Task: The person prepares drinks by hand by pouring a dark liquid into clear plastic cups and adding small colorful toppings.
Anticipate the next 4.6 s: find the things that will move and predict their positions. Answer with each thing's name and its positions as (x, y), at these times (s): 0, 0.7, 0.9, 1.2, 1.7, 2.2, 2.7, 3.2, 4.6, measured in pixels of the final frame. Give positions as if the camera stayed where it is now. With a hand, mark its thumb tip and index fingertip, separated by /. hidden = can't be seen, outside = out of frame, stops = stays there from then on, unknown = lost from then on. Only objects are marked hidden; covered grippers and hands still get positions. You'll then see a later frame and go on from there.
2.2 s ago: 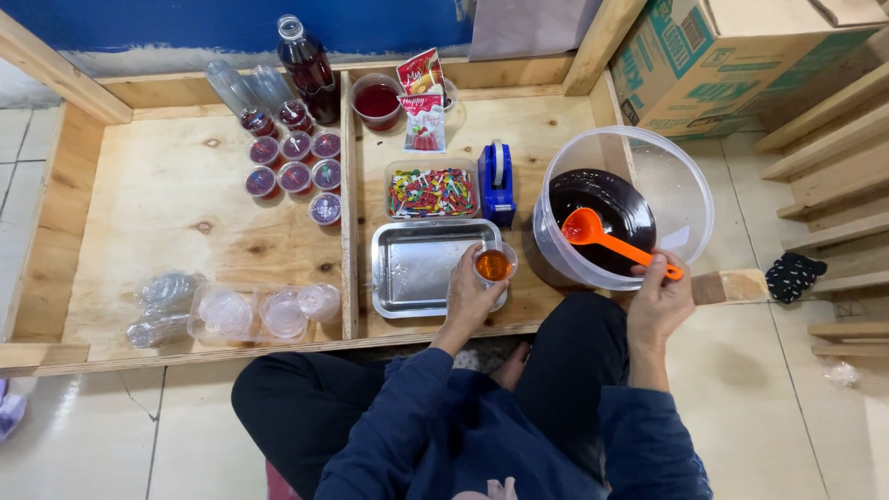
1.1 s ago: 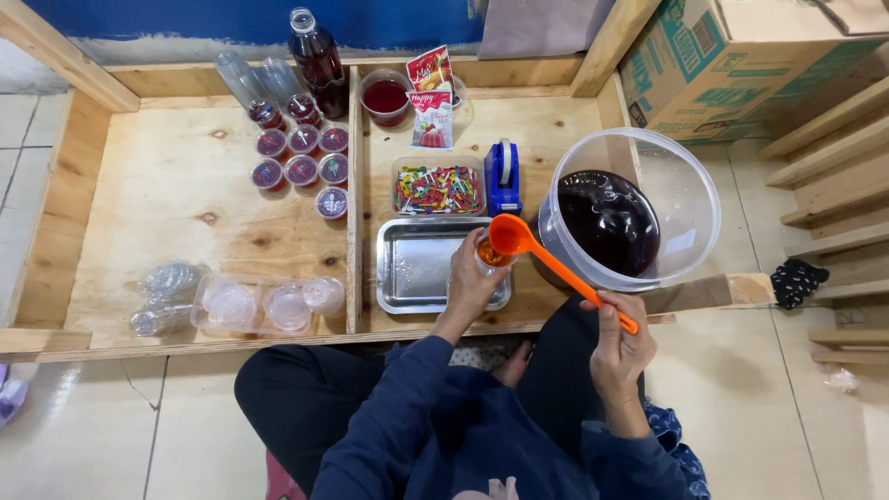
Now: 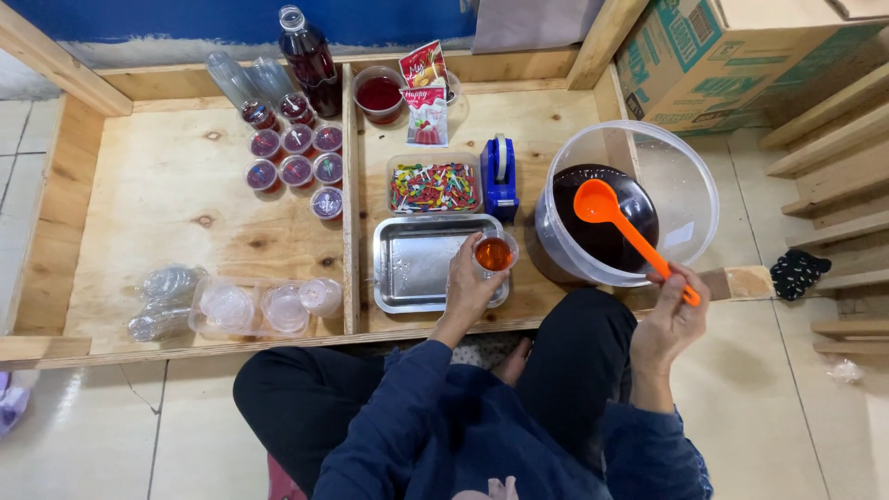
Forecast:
orange plastic ladle: (633, 236) (634, 246) (647, 244) (631, 245) (563, 255) (536, 267) (625, 241) (614, 239) (539, 261)
left hand: (509, 274)/(480, 232) (512, 275)/(484, 234) (515, 275)/(490, 236) (523, 265)/(497, 227) (510, 271)/(482, 228) (503, 269)/(475, 229) (507, 271)/(478, 230) (505, 272)/(477, 232) (499, 275)/(467, 234)
right hand: (679, 274)/(674, 265) (702, 251)/(689, 248) (734, 258)/(713, 253) (721, 264)/(703, 256) (620, 283)/(610, 275) (567, 317)/(565, 302) (691, 283)/(682, 274) (652, 248)/(648, 242) (591, 296)/(584, 287)

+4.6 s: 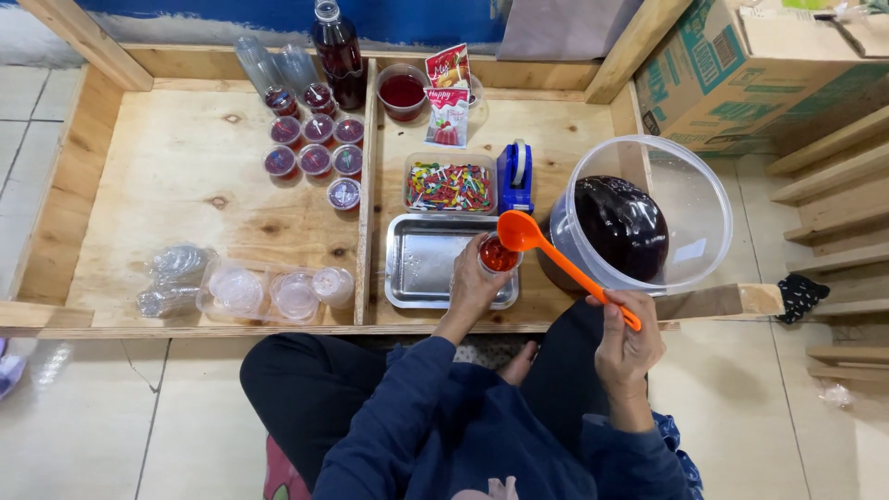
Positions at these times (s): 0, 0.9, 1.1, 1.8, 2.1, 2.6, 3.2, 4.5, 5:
orange plastic ladle: (564, 264) (548, 280) (538, 282) (530, 255) (517, 254) (496, 266) (505, 277) stops
small clear plastic cup: (499, 254) (497, 259) (491, 258) (466, 272) (458, 275) stops
left hand: (515, 277)/(486, 234) (510, 276)/(485, 239) (506, 274)/(480, 240) (477, 286)/(450, 255) (471, 290)/(445, 259) (470, 292)/(442, 262) (467, 288)/(442, 261) (426, 293)/(422, 263) (292, 318)/(291, 297)
right hand: (614, 301)/(607, 292) (589, 342)/(584, 326) (567, 342)/(564, 327) (569, 268)/(564, 262) (528, 278)/(527, 267) (494, 301)/(504, 299) (482, 282)/(477, 267) (464, 275)/(459, 260) (340, 323)/(325, 319)

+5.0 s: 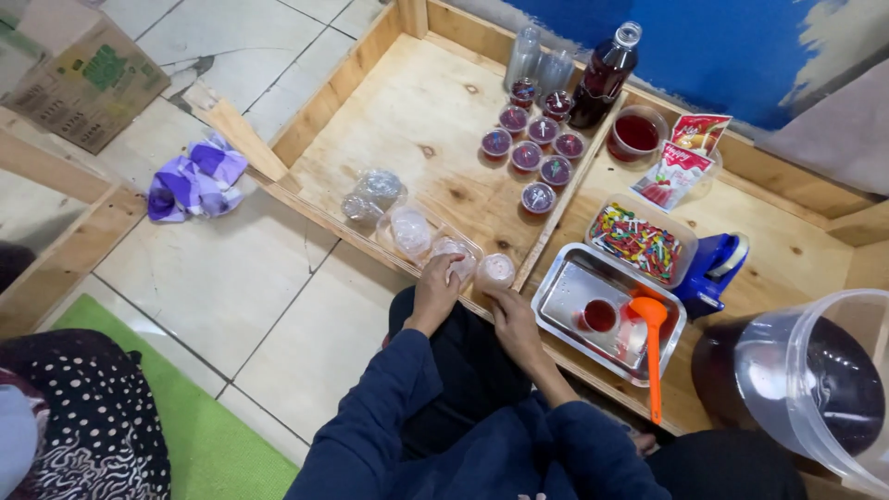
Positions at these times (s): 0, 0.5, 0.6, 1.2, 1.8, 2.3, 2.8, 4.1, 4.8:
clear round cup lid: hidden hidden hidden hidden (457, 260) (466, 266) (611, 327) (603, 313) (605, 313)
left hand: (454, 274)/(464, 256) (447, 260)/(447, 253) (447, 257)/(446, 254) (446, 256)/(446, 255) (447, 254)/(449, 251) (463, 256)/(466, 250) (588, 318)/(590, 311) (571, 311)/(570, 302) (586, 317)/(600, 294)
right hand: (491, 302)/(481, 290) (464, 282)/(459, 266) (466, 287)/(457, 269) (461, 288)/(454, 273) (467, 297)/(454, 281) (519, 325)/(505, 307) (609, 353)/(631, 317) (591, 322)/(627, 306) (589, 327)/(625, 305)

